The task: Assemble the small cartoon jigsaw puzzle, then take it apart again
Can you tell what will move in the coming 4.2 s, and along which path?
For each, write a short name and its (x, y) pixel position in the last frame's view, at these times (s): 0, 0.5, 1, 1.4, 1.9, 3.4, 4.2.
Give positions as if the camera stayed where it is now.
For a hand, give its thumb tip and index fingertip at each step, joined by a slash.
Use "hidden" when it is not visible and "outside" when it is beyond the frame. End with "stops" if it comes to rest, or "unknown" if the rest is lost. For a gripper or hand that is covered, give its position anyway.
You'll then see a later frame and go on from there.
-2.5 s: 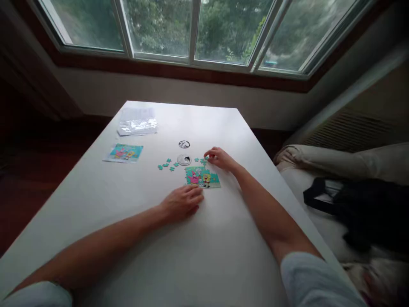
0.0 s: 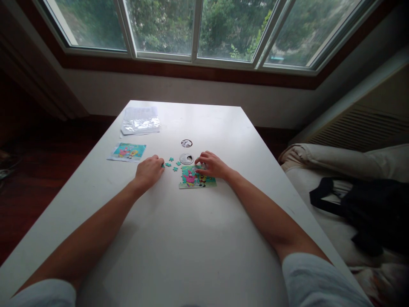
teal jigsaw piece: (171, 159) (171, 159) (171, 159) (171, 159) (169, 162) (167, 165) (181, 179)
left hand: (163, 168)/(163, 166) (163, 168)/(165, 165) (162, 164)/(165, 165) (168, 163)/(172, 158) (166, 163)/(169, 162) (167, 166)/(166, 165) (180, 180)/(185, 180)

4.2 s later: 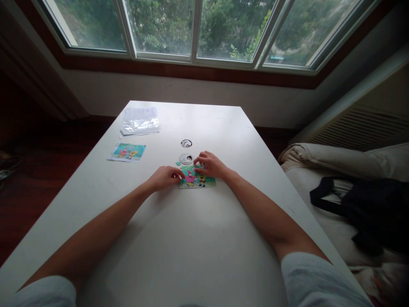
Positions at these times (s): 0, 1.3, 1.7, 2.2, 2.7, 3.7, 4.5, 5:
left hand: (180, 180)/(184, 180) (182, 180)/(180, 181) (180, 175)/(179, 177) (175, 168)/(177, 166) (170, 167)/(176, 165) (168, 165)/(175, 162) (159, 172)/(162, 171) (168, 167)/(170, 167)
right hand: (195, 171)/(195, 166) (195, 171)/(195, 166) (195, 171)/(197, 168) (196, 166)/(199, 167) (210, 157)/(207, 156) (202, 160)/(201, 158) (206, 156)/(202, 156) (206, 156)/(202, 156)

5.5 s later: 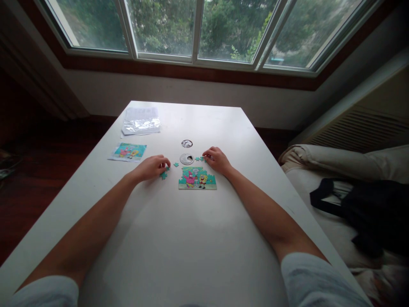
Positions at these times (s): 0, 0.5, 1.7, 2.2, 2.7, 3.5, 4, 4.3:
teal jigsaw piece: (164, 176) (164, 176) (166, 173) (177, 173) (180, 175) stops
left hand: (165, 168)/(169, 169) (165, 167)/(166, 168) (166, 177)/(169, 173) (179, 173)/(179, 172) (180, 174)/(182, 174) stops

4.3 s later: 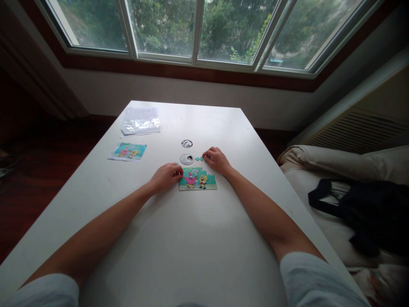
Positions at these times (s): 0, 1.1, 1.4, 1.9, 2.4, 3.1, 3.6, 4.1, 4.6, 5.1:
teal jigsaw piece: (168, 169) (168, 169) (170, 169) (171, 170) (171, 170) (172, 173) (172, 174) (175, 172) (180, 172) (181, 172)
left hand: (181, 176)/(181, 176) (163, 165)/(166, 166) (168, 169)/(168, 169) (170, 170)/(169, 170) (170, 171)/(171, 170) (171, 174)/(171, 173) (171, 174)/(170, 172) (174, 173)/(175, 171) (179, 171)/(183, 171) (181, 172)/(183, 172)
right hand: (205, 158)/(202, 158) (197, 165)/(195, 164) (197, 166)/(195, 165) (192, 177)/(190, 168) stops

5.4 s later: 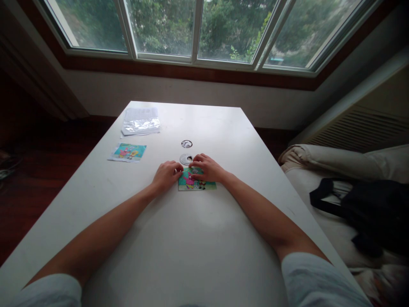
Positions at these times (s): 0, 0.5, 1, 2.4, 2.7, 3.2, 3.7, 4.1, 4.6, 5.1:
left hand: (182, 173)/(183, 173) (181, 172)/(181, 173) (177, 172)/(181, 175) (180, 178)/(182, 180) (179, 176)/(183, 178) (160, 171)/(163, 172) (166, 172)/(170, 174) (172, 168)/(174, 165) (172, 169)/(177, 171) (176, 170)/(178, 170)
right hand: (191, 177)/(189, 168) (192, 178)/(189, 168) (192, 178)/(189, 168) (192, 176)/(189, 169) (191, 176)/(189, 168) (192, 177)/(189, 169) (193, 173)/(191, 169) (201, 158)/(200, 160) (208, 153)/(206, 155) (209, 153)/(206, 155)

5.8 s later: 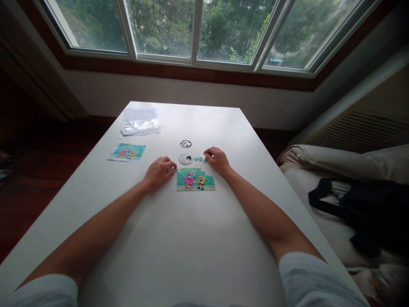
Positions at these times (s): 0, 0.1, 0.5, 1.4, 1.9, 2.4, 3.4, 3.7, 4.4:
partly assembled cartoon puzzle: (196, 179) (196, 179) (196, 179) (196, 179) (196, 179) (196, 179) (202, 182) stops
teal jigsaw piece: (205, 161) (205, 161) (205, 161) (205, 160) (205, 160) (206, 161) (203, 160) (198, 159) (190, 167)
left hand: (175, 170)/(177, 169) (174, 169)/(177, 169) (176, 170)/(179, 168) (171, 166)/(171, 165) (171, 166)/(171, 165) (170, 166)/(171, 165) (184, 188)/(192, 182) (186, 191)/(193, 180) (182, 179)/(184, 178)
right hand: (206, 154)/(204, 156) (206, 155)/(204, 156) (206, 155)/(204, 156) (209, 159)/(204, 158) (208, 160)/(203, 159) (207, 164)/(203, 161) (202, 161)/(203, 160) (198, 161)/(201, 160) (192, 167)/(191, 166)

